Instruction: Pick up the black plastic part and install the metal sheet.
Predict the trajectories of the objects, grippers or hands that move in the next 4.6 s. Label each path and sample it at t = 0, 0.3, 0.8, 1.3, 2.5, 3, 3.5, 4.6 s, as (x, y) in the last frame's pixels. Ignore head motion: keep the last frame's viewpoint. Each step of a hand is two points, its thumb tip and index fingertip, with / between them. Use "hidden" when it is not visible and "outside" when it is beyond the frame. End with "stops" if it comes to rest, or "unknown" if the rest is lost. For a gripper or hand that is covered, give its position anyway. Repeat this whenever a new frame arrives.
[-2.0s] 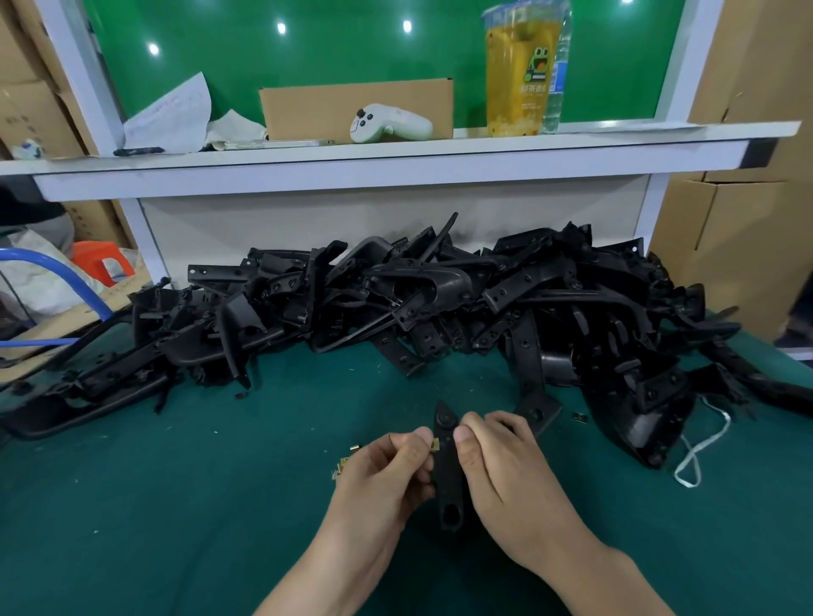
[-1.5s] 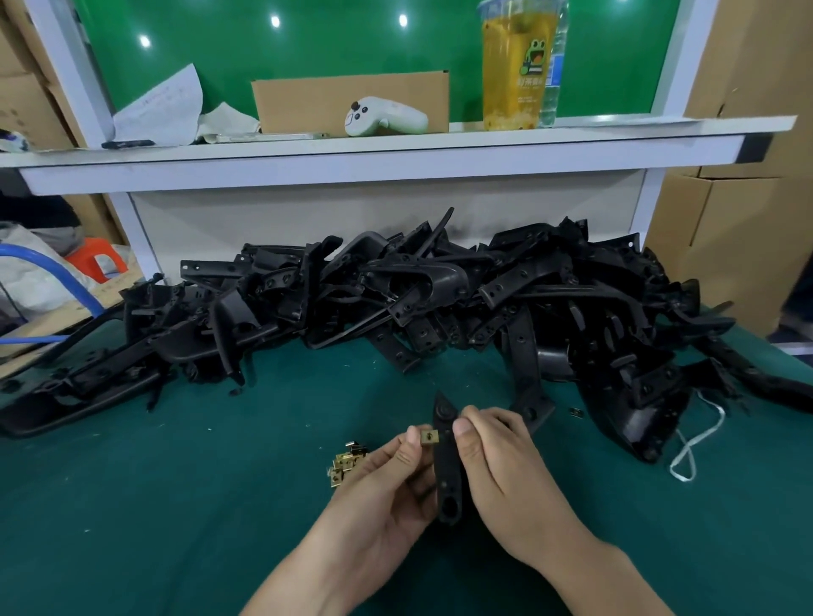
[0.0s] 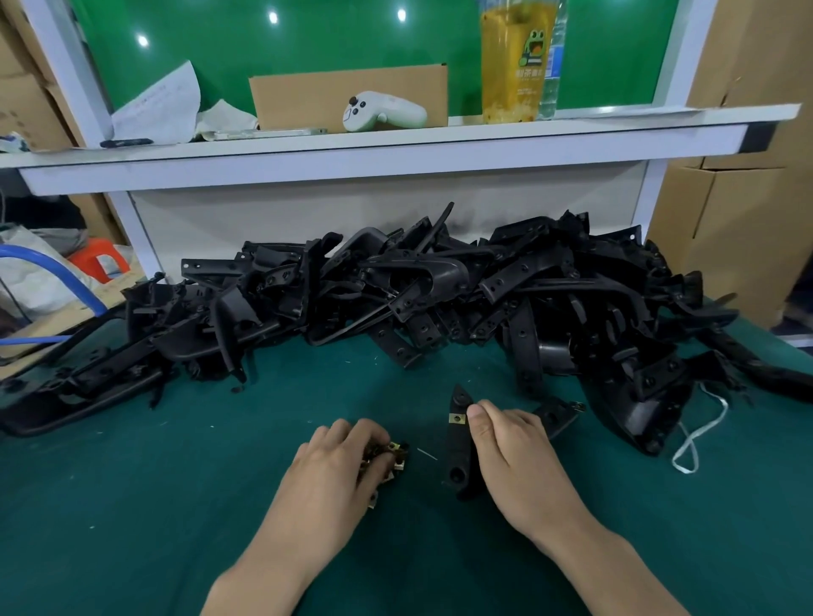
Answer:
brass metal clip: hidden hidden (351, 404) (370, 388) (360, 410) (357, 398) (391, 407) (443, 449)
left hand: (392, 452)/(389, 442) (395, 438)/(387, 453) (364, 405)/(387, 425) (370, 401)/(388, 387) (362, 412)/(377, 398) (355, 394)/(374, 378) (382, 416)/(389, 388) (431, 440)/(433, 423)

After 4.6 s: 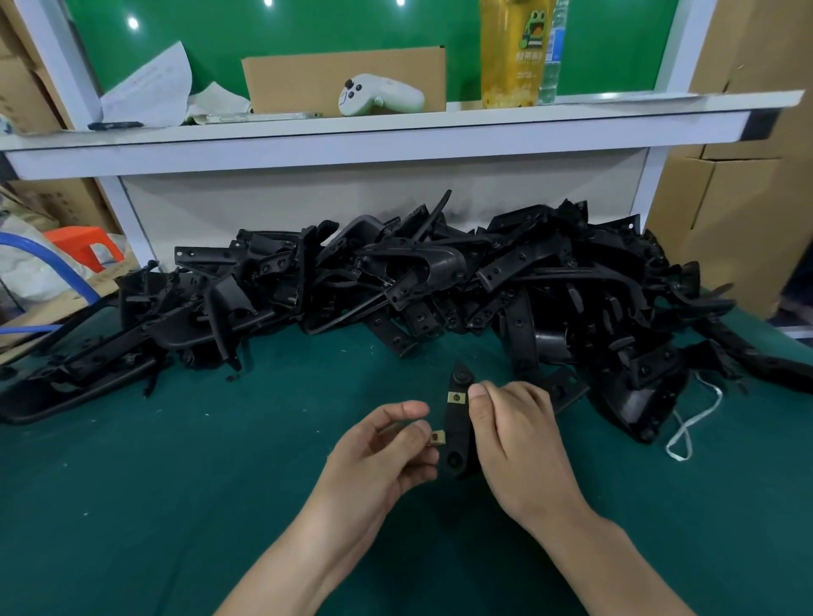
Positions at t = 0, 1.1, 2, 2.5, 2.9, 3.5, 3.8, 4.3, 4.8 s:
black plastic bracket: (460, 425) (459, 424) (456, 424) (473, 414) (468, 416) (468, 414) (465, 416) (469, 408) (575, 491)
brass metal clip: (456, 398) (455, 398) (451, 401) (471, 394) (467, 397) (467, 397) (464, 397) (472, 387) (590, 415)
brass metal clip: (438, 437) (441, 438) (454, 441) (466, 425) (463, 430) (463, 429) (461, 430) (462, 425) (519, 411)
left hand: (426, 427)/(429, 411) (434, 428)/(448, 412) (444, 439)/(454, 419) (410, 457)/(393, 414) (392, 428)/(396, 425) (350, 385)/(380, 397) (351, 390)/(373, 398) (451, 441)/(440, 407) (501, 431)/(528, 403)
right hand: (477, 388)/(480, 430) (477, 389)/(474, 430) (476, 389)/(467, 431) (492, 387)/(486, 428) (489, 391)/(483, 431) (487, 390)/(486, 431) (485, 390)/(484, 430) (495, 384)/(482, 416) (567, 466)/(579, 392)

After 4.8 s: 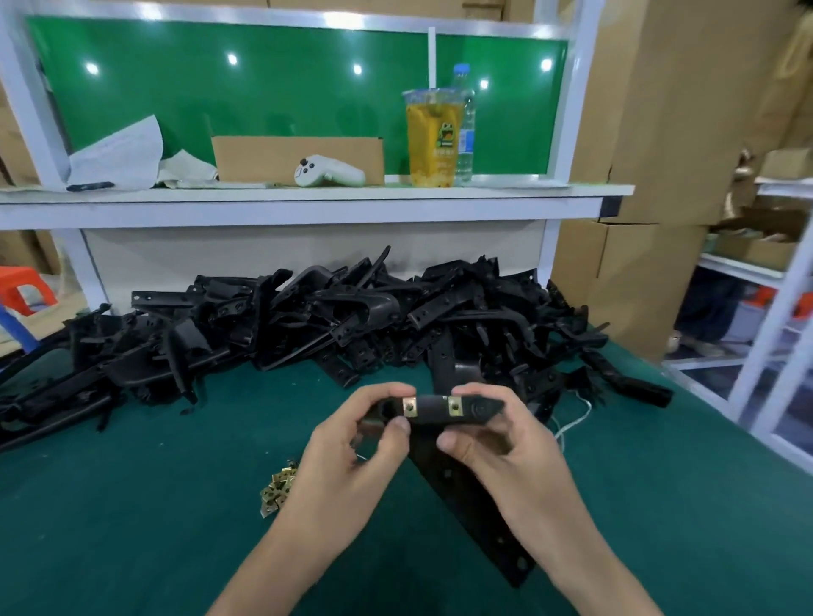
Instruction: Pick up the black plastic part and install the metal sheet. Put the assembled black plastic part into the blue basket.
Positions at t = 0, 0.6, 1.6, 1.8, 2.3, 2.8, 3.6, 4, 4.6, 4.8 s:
black plastic bracket: (445, 457) (491, 503) (492, 496) (503, 497) (655, 432) hidden hidden hidden hidden hidden
black plastic bracket: (442, 357) (442, 357) (442, 357) (442, 357) (442, 357) (442, 357) (442, 357) (445, 349) (418, 358) (412, 381)
brass metal clip: (455, 406) (517, 436) (517, 426) (524, 425) (679, 431) hidden hidden hidden hidden hidden
brass metal clip: (410, 406) (460, 431) (454, 426) (459, 428) (633, 425) hidden hidden hidden hidden hidden
left hand: (402, 424)/(416, 401) (479, 465)/(480, 428) (461, 455)/(455, 411) (465, 462)/(460, 420) (621, 437)/(640, 416) outside (330, 455)/(322, 433) (335, 444)/(325, 449) (294, 421)/(304, 433) (309, 419)/(311, 425)
right hand: (435, 438)/(449, 392) (481, 459)/(501, 420) (520, 439)/(505, 408) (525, 439)/(510, 405) (694, 462)/(695, 433) outside (386, 437)/(394, 405) (420, 387)/(443, 357) (418, 383)/(434, 377) (421, 409)/(425, 377)

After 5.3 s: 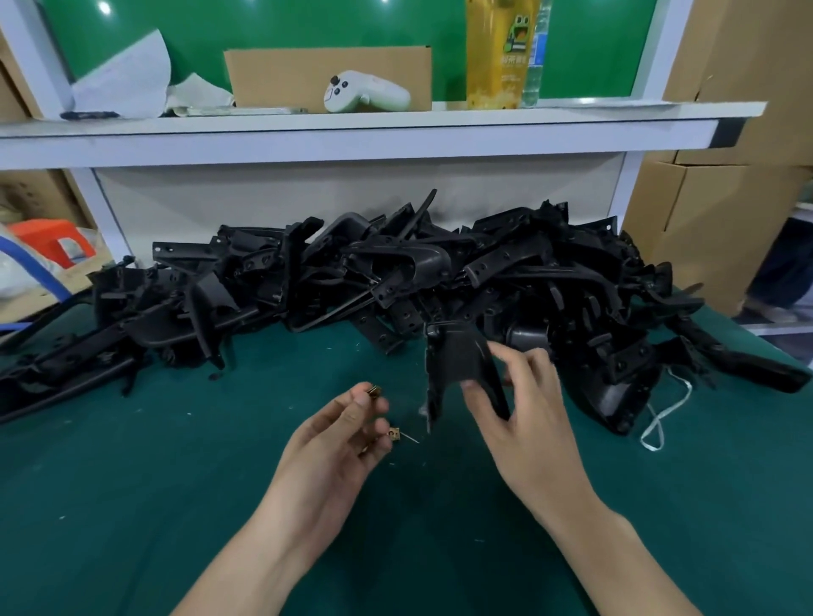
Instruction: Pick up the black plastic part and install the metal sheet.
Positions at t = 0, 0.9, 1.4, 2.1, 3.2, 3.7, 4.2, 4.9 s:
black plastic bracket: (462, 357) (464, 404) (453, 413) (457, 410) (464, 397) (448, 408) (441, 413) (438, 417)
brass metal clip: (373, 392) (373, 394) (371, 392) (359, 396) (386, 403) (401, 411) (404, 420) (400, 423)
left hand: (368, 398)/(382, 390) (373, 407)/(375, 392) (363, 399)/(380, 394) (359, 400)/(372, 386) (380, 409)/(395, 390) (390, 408)/(409, 405) (395, 417)/(410, 420) (391, 423)/(414, 420)
right hand: (463, 384)/(479, 347) (450, 410)/(469, 406) (410, 443)/(447, 358) (417, 428)/(467, 349) (420, 421)/(481, 326) (401, 449)/(453, 334) (396, 462)/(444, 340) (392, 468)/(439, 347)

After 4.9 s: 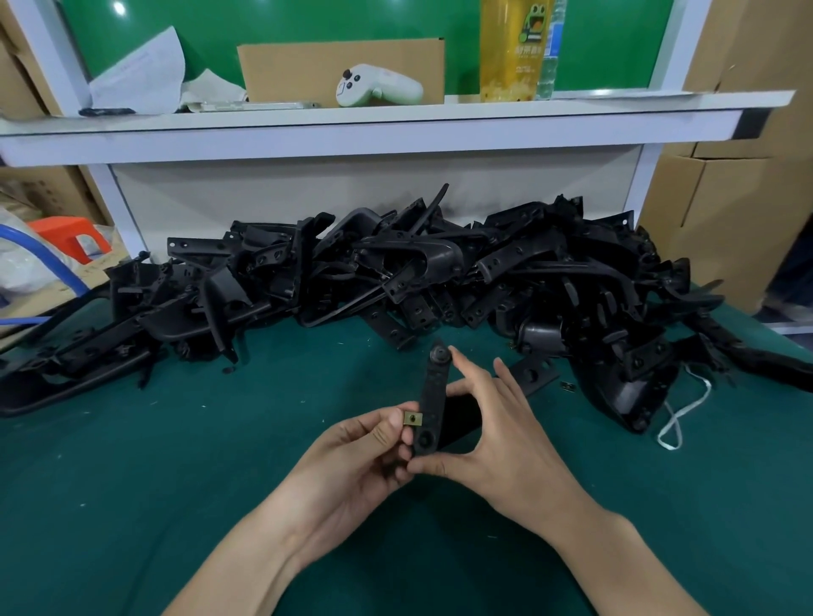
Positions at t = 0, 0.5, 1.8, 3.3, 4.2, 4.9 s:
black plastic bracket: (451, 411) (449, 418) (474, 401) (465, 412) stops
brass metal clip: (413, 418) (414, 427) (451, 394) (440, 406) stops
brass metal clip: hidden hidden hidden (335, 374) (344, 377) (365, 378)
left hand: (404, 418)/(427, 415) (403, 422)/(411, 453) (398, 447)/(382, 404) (325, 364)/(348, 374) (345, 376)/(363, 365) (366, 394)/(374, 361)
right hand: (405, 462)/(452, 342) (403, 477)/(441, 350) (432, 427)/(486, 334) (424, 439)/(466, 350) stops

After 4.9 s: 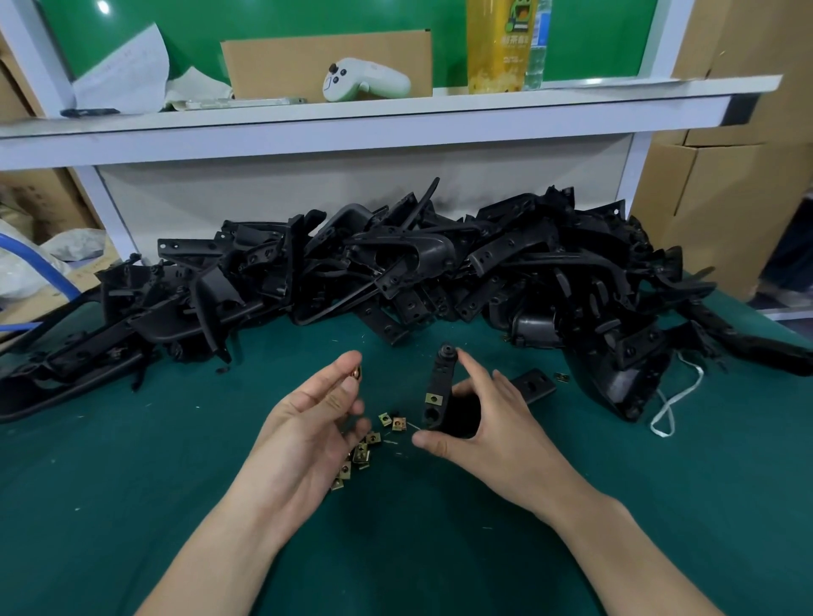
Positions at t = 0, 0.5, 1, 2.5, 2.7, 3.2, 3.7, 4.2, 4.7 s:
black plastic bracket: (459, 405) (458, 406) (442, 415) (433, 422) (431, 422) (427, 425) (421, 429) (425, 422) (415, 431)
brass metal clip: (434, 399) (434, 398) (418, 418) (408, 428) (405, 431) (402, 435) (396, 443) (387, 432) hidden
brass metal clip: (357, 373) (357, 371) (359, 373) (387, 402) (387, 398) (391, 392) (389, 398) (388, 389) (380, 403)
left hand: (358, 390)/(366, 357) (354, 378)/(371, 360) (353, 373)/(368, 374) (386, 406)/(396, 374) (389, 404)/(392, 371) (378, 395)/(386, 379) (379, 398)/(388, 391) (414, 397)/(419, 398) (401, 403)/(388, 442)
right hand: (417, 432)/(461, 341) (415, 433)/(461, 338) (398, 462)/(436, 342) (387, 476)/(421, 349) (385, 477)/(418, 349) (382, 484)/(413, 350) (378, 496)/(404, 357) (377, 470)/(411, 350) (374, 476)/(398, 365)

